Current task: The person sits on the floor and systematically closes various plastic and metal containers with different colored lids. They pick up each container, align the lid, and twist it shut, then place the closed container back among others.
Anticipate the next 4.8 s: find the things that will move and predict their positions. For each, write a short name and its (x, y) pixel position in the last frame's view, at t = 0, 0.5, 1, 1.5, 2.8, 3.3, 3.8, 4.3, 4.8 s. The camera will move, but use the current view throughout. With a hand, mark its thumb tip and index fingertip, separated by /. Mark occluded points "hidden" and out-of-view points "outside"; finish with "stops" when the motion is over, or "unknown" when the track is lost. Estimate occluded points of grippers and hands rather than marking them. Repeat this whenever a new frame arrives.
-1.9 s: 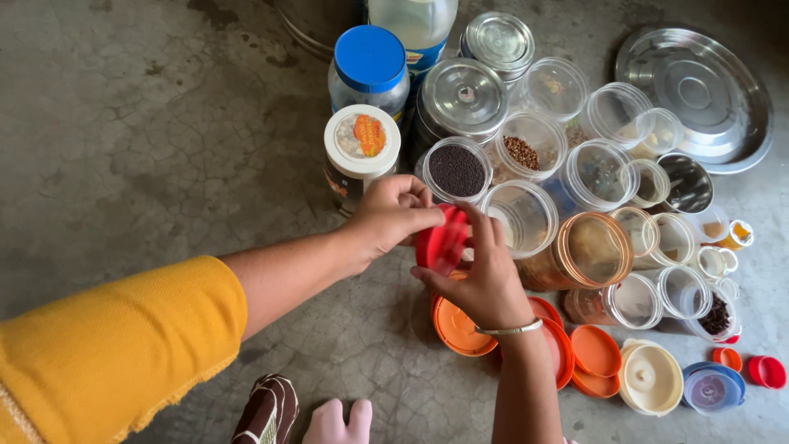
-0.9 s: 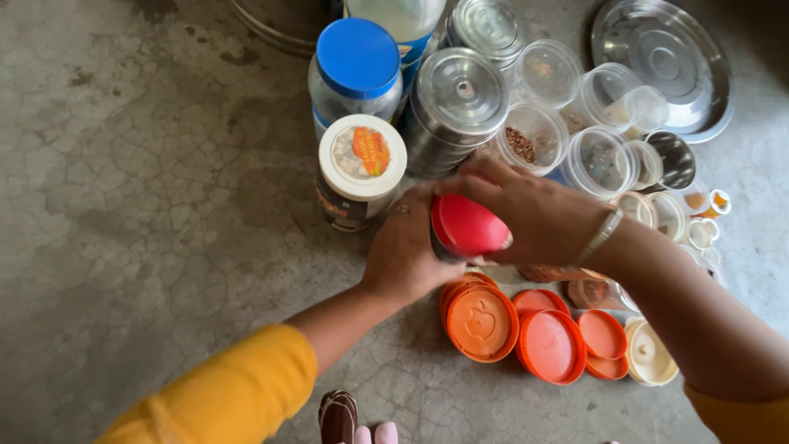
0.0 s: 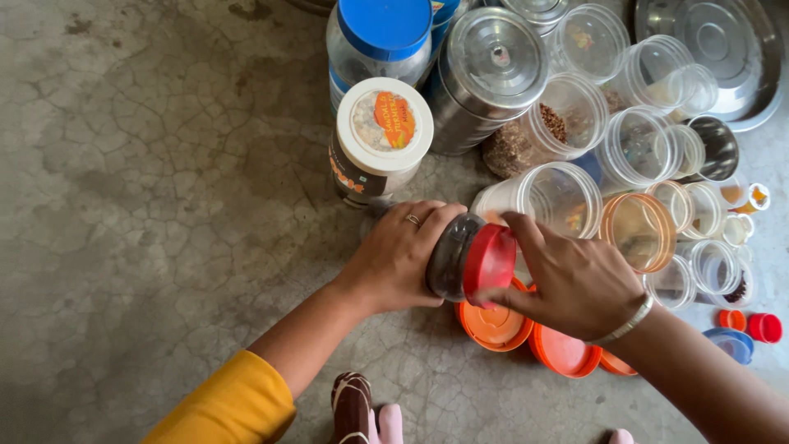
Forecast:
red jar lid: (491, 264) (485, 266) (478, 268) (476, 269) (447, 245) (450, 250) (449, 211) (480, 163) (468, 150)
clear jar of black seeds: (450, 255) (443, 259) (438, 260) (435, 258) (412, 243) (413, 243) (413, 223) (441, 189) (439, 191)
left hand: (454, 290)/(461, 204) (448, 289)/(458, 209) (443, 294)/(456, 211) (445, 293)/(455, 208) (423, 287)/(425, 194) (426, 286)/(430, 196) (455, 262)/(405, 181) (471, 218)/(433, 153) (469, 231)/(416, 197)
right hand: (486, 311)/(492, 202) (485, 319)/(487, 210) (487, 308)/(481, 222) (485, 306)/(453, 243) (425, 278)/(443, 202) (428, 285)/(450, 203) (428, 245)/(474, 160) (468, 204)/(509, 113) (500, 229)/(514, 167)

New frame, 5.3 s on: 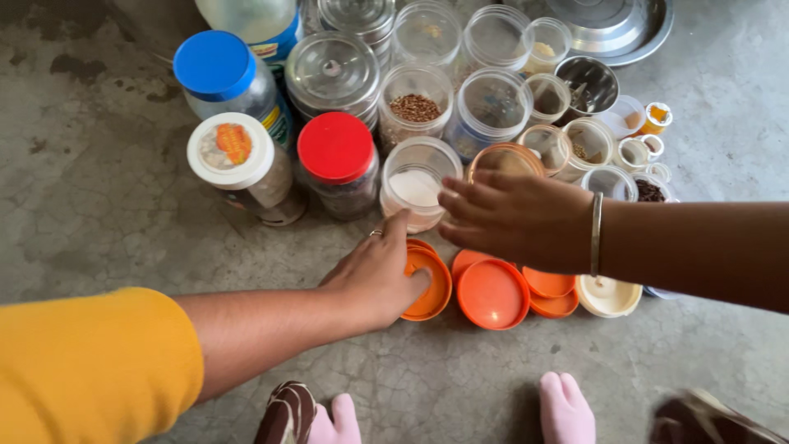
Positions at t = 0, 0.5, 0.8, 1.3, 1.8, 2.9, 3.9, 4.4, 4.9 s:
orange lid with apple emblem: (427, 286) (427, 286) (427, 286) (422, 286) (444, 225) (456, 150) (492, 88) (474, 110) (461, 105)
clear jar of white powder: (418, 184) (418, 184) (418, 184) (418, 184) (418, 184) (428, 200) (448, 96) (419, 96) (426, 97)
left hand: (426, 275)/(400, 210) (381, 327)/(400, 300) (376, 314)/(379, 306) (388, 300)/(390, 279) (430, 220)/(425, 210) (444, 238)/(395, 179) (443, 172)/(434, 34) (422, 170)/(401, 30) (429, 172)/(420, 34)
right hand: (487, 238)/(437, 217) (485, 282)/(445, 270) (486, 292)/(446, 282) (478, 306)/(455, 275) (455, 278)/(427, 174) (446, 150)/(462, 120) (487, 172)/outside (484, 174)/(447, 60) (455, 161)/(467, 32)

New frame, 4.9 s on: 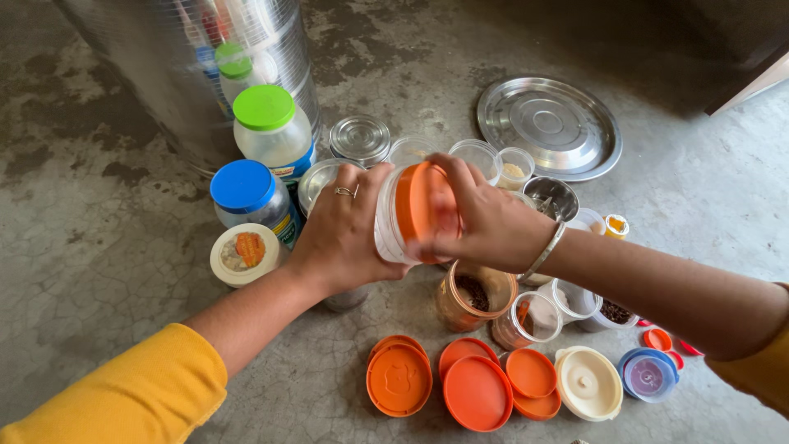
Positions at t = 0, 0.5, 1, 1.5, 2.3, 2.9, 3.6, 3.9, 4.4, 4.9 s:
orange lid with apple emblem: (428, 212) (420, 212) (413, 221) (399, 217) (399, 225) (393, 221) (395, 228) (398, 220) (401, 226) (396, 215)
clear jar of white powder: (388, 216) (380, 216) (368, 223) (349, 225) (349, 229) (344, 229) (349, 231) stops
left hand: (405, 265)/(388, 165) (396, 265)/(385, 165) (389, 272)/(384, 161) (382, 273)/(382, 162) (378, 275)/(392, 170) (374, 273)/(385, 163) (371, 278)/(388, 169) (372, 275)/(385, 166) (377, 273)/(394, 171) (381, 268)/(384, 159)
right hand: (421, 259)/(431, 157) (419, 270)/(398, 162) (409, 264)/(403, 155) (415, 290)/(372, 166) (408, 280)/(358, 189) (399, 257)/(343, 178) (409, 268)/(357, 194) (408, 280)/(378, 179) (429, 264)/(374, 188) (399, 271)/(352, 173)

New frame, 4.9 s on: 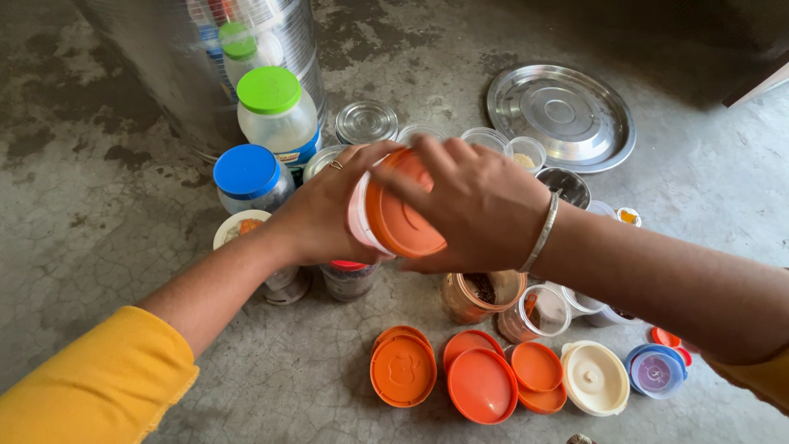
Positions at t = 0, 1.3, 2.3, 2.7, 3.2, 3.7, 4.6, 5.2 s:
orange lid with apple emblem: (408, 205) (382, 205) (458, 213) (450, 259) (418, 259) (406, 276) stops
clear jar of white powder: (361, 215) (364, 216) (426, 241) (424, 289) (406, 294) (399, 299) stops
clear jar of brown seeds: hidden hidden hidden (413, 199) (413, 199) (410, 199) (407, 165) (368, 193)
left hand: (390, 259)/(396, 146) (391, 259)/(397, 151) (454, 281)/(425, 165) (428, 310)/(408, 212) (385, 293)/(384, 224) (372, 270)/(377, 232) (432, 219)/(389, 127) (395, 242)/(358, 127)
right hand: (410, 263)/(363, 160) (442, 256)/(363, 215) (475, 272)/(468, 158) (465, 303)/(470, 220) (425, 304)/(447, 237) (446, 230)/(431, 208) (451, 201)/(443, 192) (419, 243)/(407, 228)

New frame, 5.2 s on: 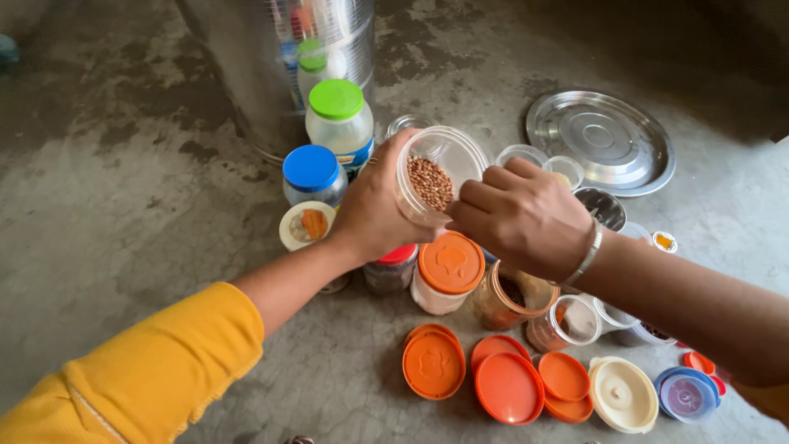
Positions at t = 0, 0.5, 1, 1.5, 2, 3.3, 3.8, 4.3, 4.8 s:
clear jar of brown seeds: (435, 179) (419, 203) (418, 220) (414, 226) (412, 227) (394, 211) (391, 209) (389, 217) (390, 221)
second orange lid with apple emblem: (434, 365) (434, 365) (434, 365) (434, 365) (434, 365) (497, 233) (444, 198) (435, 211) (423, 217)
left hand: (443, 230)/(420, 131) (422, 246)/(398, 151) (417, 260)/(381, 172) (413, 273)/(381, 178) (412, 274)/(383, 177) (412, 260)/(370, 166) (422, 261)/(387, 168) (422, 264)/(399, 169) (423, 267)/(398, 172)
right hand: (467, 227)/(459, 213) (442, 250)/(444, 244) (443, 279)/(433, 264) (439, 320)/(426, 301) (433, 317)/(433, 316) (503, 269)/(529, 250) (431, 255)/(451, 225) (431, 264)/(428, 238) (448, 275)/(410, 228)

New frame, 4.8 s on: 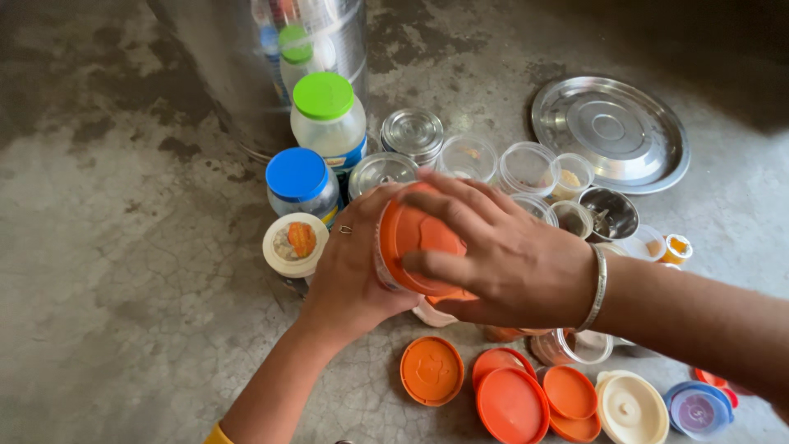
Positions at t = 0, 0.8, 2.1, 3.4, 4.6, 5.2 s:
clear jar of brown seeds: (388, 257) (412, 265) (389, 249) stops
second orange lid with apple emblem: (425, 239) (447, 247) (441, 235) (444, 247) (441, 246) (437, 235)
left hand: (425, 292)/(398, 190) (441, 298)/(426, 191) (413, 295)/(426, 177) (411, 300)/(438, 188) (416, 298)/(436, 179) (427, 293)/(432, 172)
right hand: (454, 304)/(411, 258) (454, 314)/(456, 190) (473, 302)/(421, 183) (458, 264)/(446, 151) (470, 284)/(385, 230) (447, 270)/(386, 207)

